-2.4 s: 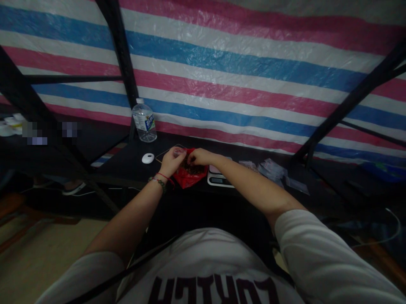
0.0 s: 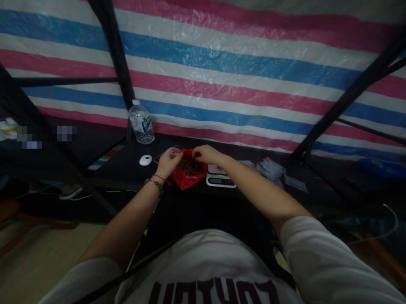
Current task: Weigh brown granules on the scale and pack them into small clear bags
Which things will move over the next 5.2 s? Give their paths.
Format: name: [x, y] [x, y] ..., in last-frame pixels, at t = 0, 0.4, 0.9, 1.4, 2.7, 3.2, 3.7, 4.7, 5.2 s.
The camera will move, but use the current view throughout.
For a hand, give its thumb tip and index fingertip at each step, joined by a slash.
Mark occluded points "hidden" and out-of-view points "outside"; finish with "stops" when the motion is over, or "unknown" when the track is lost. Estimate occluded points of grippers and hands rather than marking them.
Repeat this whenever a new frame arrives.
small clear zip bag: [175, 154] [174, 153] [175, 152] [175, 153] [175, 153] [176, 154] [193, 164] [183, 154] [183, 154]
left hand: [182, 154]/[180, 153] [181, 152]/[179, 151] [182, 153]/[180, 153] [182, 153]/[180, 153] [182, 154]/[180, 153] [183, 153]/[181, 153] [201, 168]/[200, 167] [189, 156]/[187, 151] [189, 155]/[187, 151]
right hand: [198, 159]/[193, 158] [196, 158]/[190, 158] [223, 161]/[219, 159] [226, 154]/[221, 153] [215, 158]/[214, 157] [221, 153]/[218, 153] [226, 151]/[221, 151] [198, 165]/[193, 165] [194, 170]/[192, 169]

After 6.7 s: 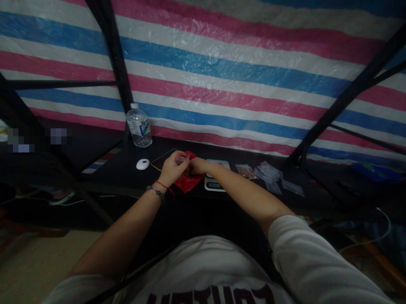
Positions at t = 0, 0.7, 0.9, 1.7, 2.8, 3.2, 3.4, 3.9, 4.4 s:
small clear zip bag: [181, 159] [181, 159] [182, 159] [182, 159] [185, 162] [188, 163] [189, 165] [196, 169] [205, 176]
left hand: [188, 160]/[186, 157] [188, 161]/[187, 157] [188, 161]/[187, 158] [188, 162]/[188, 158] [193, 164]/[192, 161] [195, 165]/[194, 162] [197, 167]/[196, 164] [203, 173]/[202, 168] [209, 184]/[210, 172]
right hand: [191, 174]/[188, 173] [191, 173]/[188, 172] [190, 175]/[187, 173] [188, 176]/[185, 172] [224, 162]/[219, 160] [223, 164]/[218, 161] [222, 162]/[219, 162] [215, 161]/[210, 161] unknown

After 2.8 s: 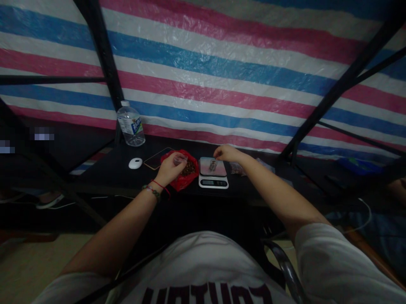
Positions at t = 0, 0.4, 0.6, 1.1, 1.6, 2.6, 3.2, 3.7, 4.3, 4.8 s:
small clear zip bag: [179, 160] [181, 161] [183, 163] [190, 167] [198, 174] [171, 154] [173, 154] [176, 159] [194, 170] [200, 175]
left hand: [186, 162]/[186, 159] [188, 163]/[188, 161] [190, 165]/[190, 162] [196, 171]/[196, 166] [203, 181]/[203, 170] [179, 156]/[175, 151] [180, 157]/[177, 152] [184, 160]/[180, 156] [202, 176]/[199, 169] [209, 181]/[206, 173]
right hand: [217, 160]/[213, 158] [217, 161]/[212, 159] [216, 160]/[213, 160] [208, 159]/[203, 159] unknown

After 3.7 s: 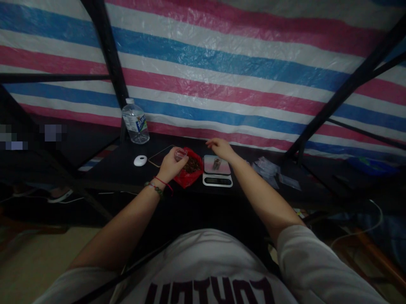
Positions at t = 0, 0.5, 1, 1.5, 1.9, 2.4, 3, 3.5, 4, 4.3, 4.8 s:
small clear zip bag: [180, 156] [199, 168] [205, 172] [213, 173] [209, 168] [201, 178] [214, 184] [213, 178] [214, 178] [214, 176] [214, 180]
left hand: [188, 157]/[184, 154] [206, 174]/[203, 167] [213, 179]/[210, 171] [217, 185]/[214, 175] [211, 174]/[207, 168] [203, 169]/[214, 170] [218, 190]/[219, 184] [215, 183]/[215, 179] [211, 170]/[209, 169] [211, 170]/[207, 171] [214, 175]/[211, 174]
right hand: [211, 147]/[205, 145] [217, 164]/[217, 158] [212, 176]/[213, 161] [219, 175]/[213, 163] [221, 170]/[217, 159] [218, 165]/[220, 152] [220, 179]/[219, 181] [219, 172]/[219, 175] [218, 172]/[218, 174] [218, 171]/[219, 172] [215, 175]/[214, 176]

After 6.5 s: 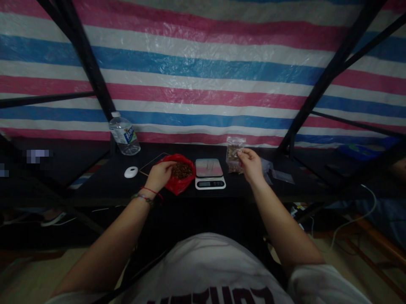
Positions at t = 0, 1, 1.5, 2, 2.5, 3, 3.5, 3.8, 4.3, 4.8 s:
small clear zip bag: [235, 150] [235, 164] stops
clump of brown granules: hidden hidden hidden hidden [178, 167] [179, 167] [180, 165] [185, 162] [205, 160] [215, 164]
left hand: [173, 167]/[179, 164] [159, 168]/[158, 166] [169, 176]/[171, 174] [172, 176]/[172, 170] [172, 172]/[168, 170] [168, 174]/[169, 171] [172, 167]/[178, 164] [172, 168]/[176, 166] [186, 184]/[180, 171] [185, 183]/[180, 172]
right hand: [238, 152]/[239, 151] [203, 164]/[201, 158] [187, 175]/[184, 175] [179, 177]/[174, 174] [179, 174]/[176, 169] [178, 174]/[178, 167] [178, 172]/[177, 161] [185, 167]/[183, 157] [202, 165]/[203, 157] [213, 166]/[215, 160]

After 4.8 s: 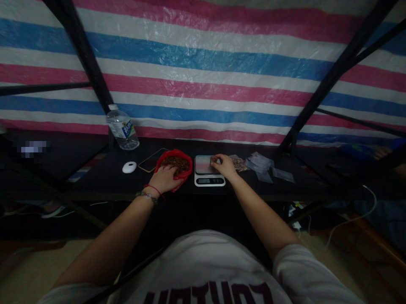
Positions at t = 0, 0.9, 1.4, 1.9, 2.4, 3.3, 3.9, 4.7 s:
small clear zip bag: hidden [260, 165] [260, 167] [258, 167] [233, 157] [256, 163] [203, 163] [203, 176]
left hand: [184, 179]/[179, 168] [182, 170]/[182, 168] [183, 171]/[184, 171] [183, 170]/[184, 171] [189, 170]/[190, 171] [189, 172]/[190, 173] [192, 169]/[194, 161] [201, 179]/[200, 180]
right hand: [212, 164]/[214, 157] [260, 170]/[262, 165] [263, 169]/[262, 169] [265, 166]/[265, 165] [247, 150]/[246, 153] [261, 161]/[259, 161] [208, 161]/[208, 165] [200, 176]/[201, 170]

